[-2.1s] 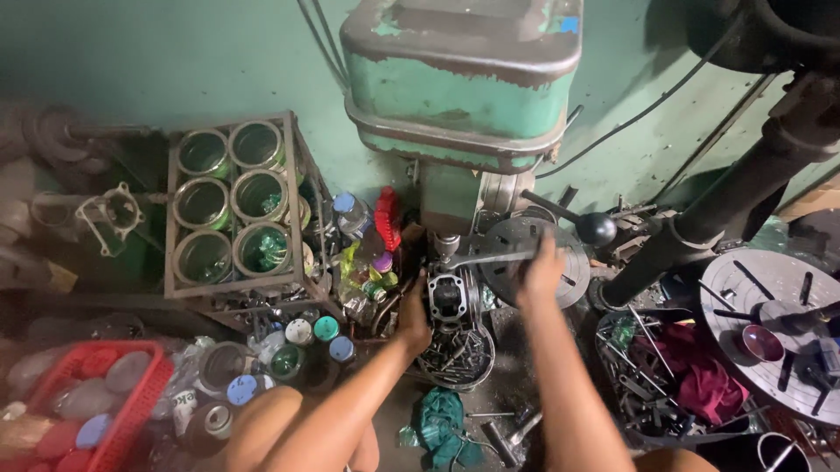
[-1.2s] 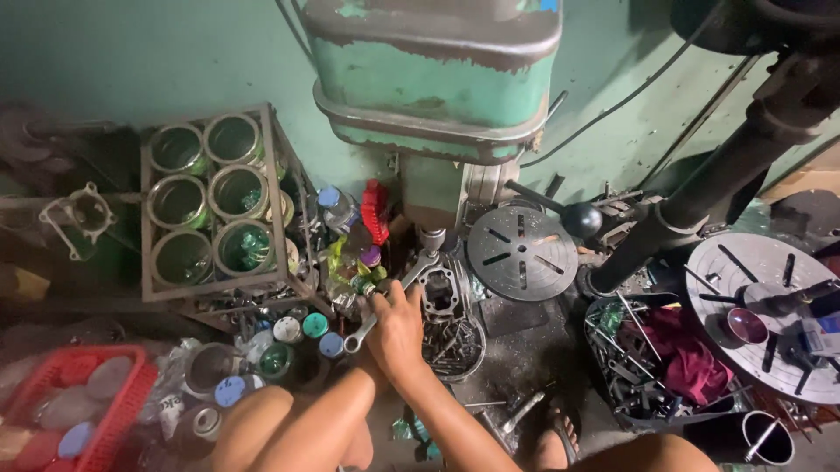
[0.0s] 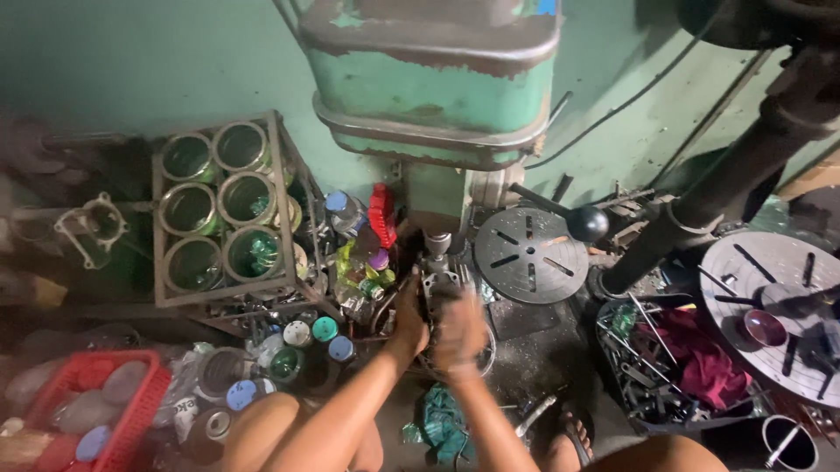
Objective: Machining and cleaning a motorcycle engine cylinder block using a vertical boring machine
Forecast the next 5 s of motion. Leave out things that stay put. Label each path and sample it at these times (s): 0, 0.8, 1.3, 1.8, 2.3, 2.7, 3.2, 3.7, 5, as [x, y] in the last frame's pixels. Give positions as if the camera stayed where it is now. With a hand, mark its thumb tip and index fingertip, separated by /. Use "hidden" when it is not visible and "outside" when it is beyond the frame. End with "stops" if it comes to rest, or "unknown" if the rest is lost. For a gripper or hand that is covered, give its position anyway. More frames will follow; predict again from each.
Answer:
steel combination wrench: [446, 308] [505, 275] [501, 262] [446, 325] [427, 315] [493, 290] [489, 298] [502, 276] hidden
left hand: [420, 281]/[431, 281] [419, 272]/[425, 269] [419, 269]/[424, 268] [412, 280]/[427, 278] [422, 302]/[430, 293] [415, 270]/[429, 272] [414, 271]/[428, 267] [414, 274]/[415, 269] [417, 272]/[404, 281]
right hand: [489, 293]/[452, 287] [538, 259]/[512, 271] [542, 241]/[518, 252] [445, 330]/[434, 328] [410, 312]/[406, 308] [501, 286]/[467, 294] [516, 289]/[477, 295] [518, 252]/[495, 264] [489, 232]/[506, 249]

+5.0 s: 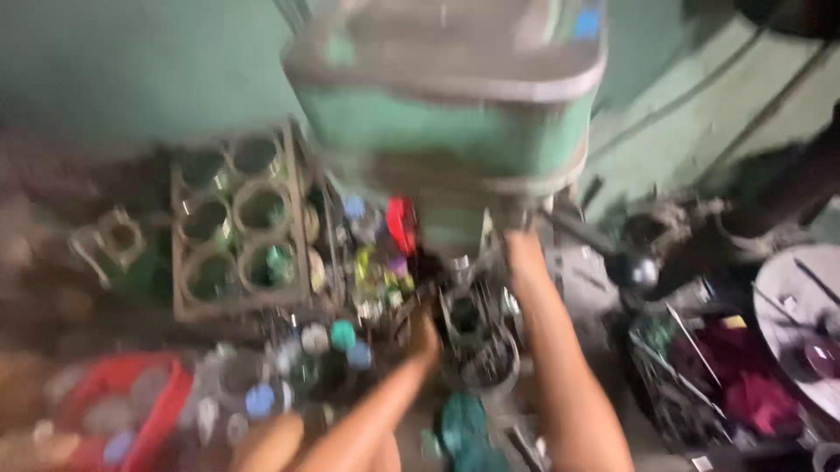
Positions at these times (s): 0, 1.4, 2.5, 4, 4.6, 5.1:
metal spindle chuck with tool bit: [457, 267] [457, 267] [446, 252] [445, 258] stops
left hand: [436, 283]/[424, 289] [402, 133]/[374, 111] [473, 250]/[459, 248] [446, 260]/[443, 263] [446, 255]/[445, 265] [455, 254]/[455, 265]
right hand: [515, 241]/[533, 258] [468, 297]/[481, 299] [471, 289]/[490, 292] [469, 290]/[482, 289] [487, 289]/[482, 289] [488, 286]/[482, 288]

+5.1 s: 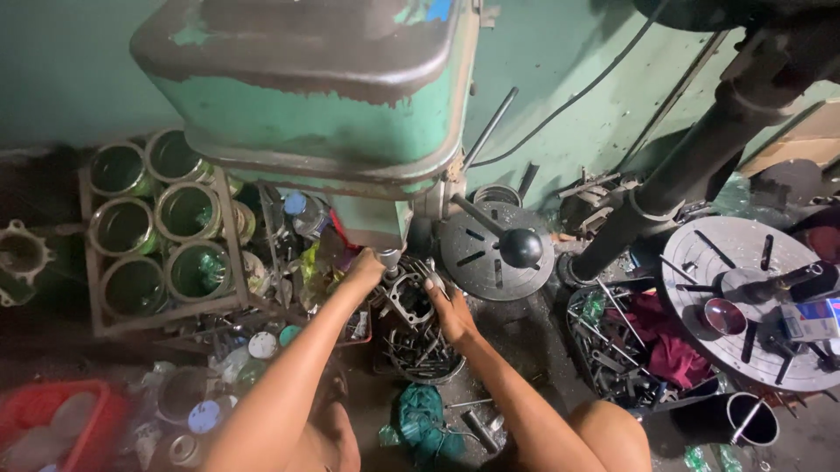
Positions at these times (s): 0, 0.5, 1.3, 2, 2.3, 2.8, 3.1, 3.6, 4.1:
left hand: [395, 251]/[398, 262] [386, 257]/[385, 265] [394, 249]/[392, 261] [405, 246]/[393, 251] [402, 243]/[387, 241] stops

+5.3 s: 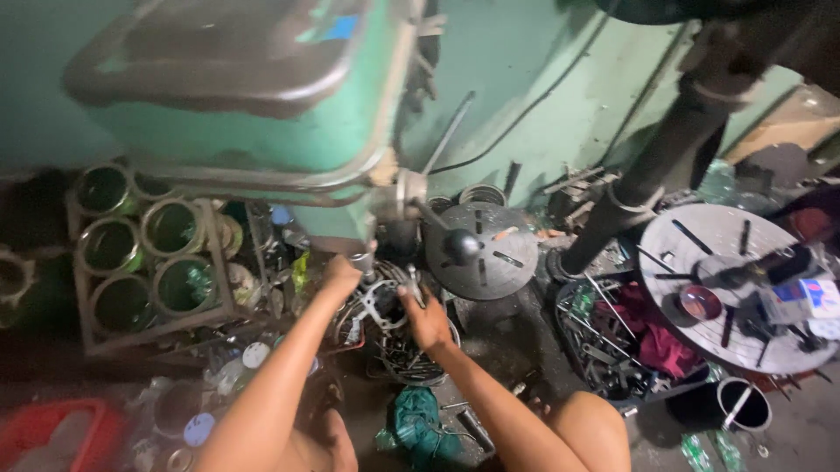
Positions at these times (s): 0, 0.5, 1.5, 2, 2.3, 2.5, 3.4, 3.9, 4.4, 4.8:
finned engine cylinder block: [386, 300] [367, 297] [385, 300] [375, 303] stops
left hand: [370, 257]/[360, 260] [502, 367]/[514, 347] [695, 319]/[683, 299] [566, 334]/[559, 315] [328, 295]/[329, 303] [331, 289]/[349, 290] [358, 252]/[364, 258] [368, 257]/[368, 269] [361, 249]/[368, 269] [357, 256]/[363, 270]
right hand: [398, 285]/[415, 285] [389, 300]/[415, 293] [403, 289]/[418, 299] [395, 296]/[409, 300] [392, 288]/[414, 291] stops

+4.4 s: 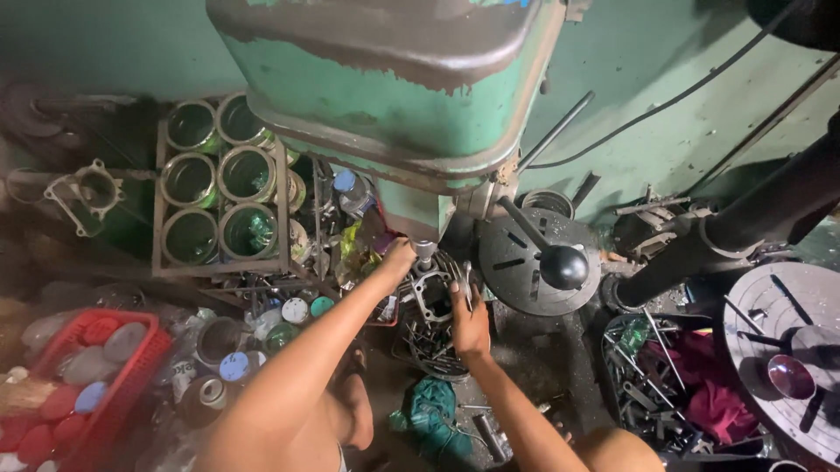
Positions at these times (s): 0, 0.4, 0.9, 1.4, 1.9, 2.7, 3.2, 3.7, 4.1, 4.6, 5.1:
left hand: [425, 234]/[426, 255] [421, 240]/[423, 255] [412, 246]/[416, 257] [417, 250]/[420, 261] [415, 243]/[418, 253] [420, 241]/[423, 251] [421, 245]/[424, 254] [435, 241]/[432, 250] [437, 237]/[438, 249] [428, 238]/[428, 250] [429, 235]/[432, 244]

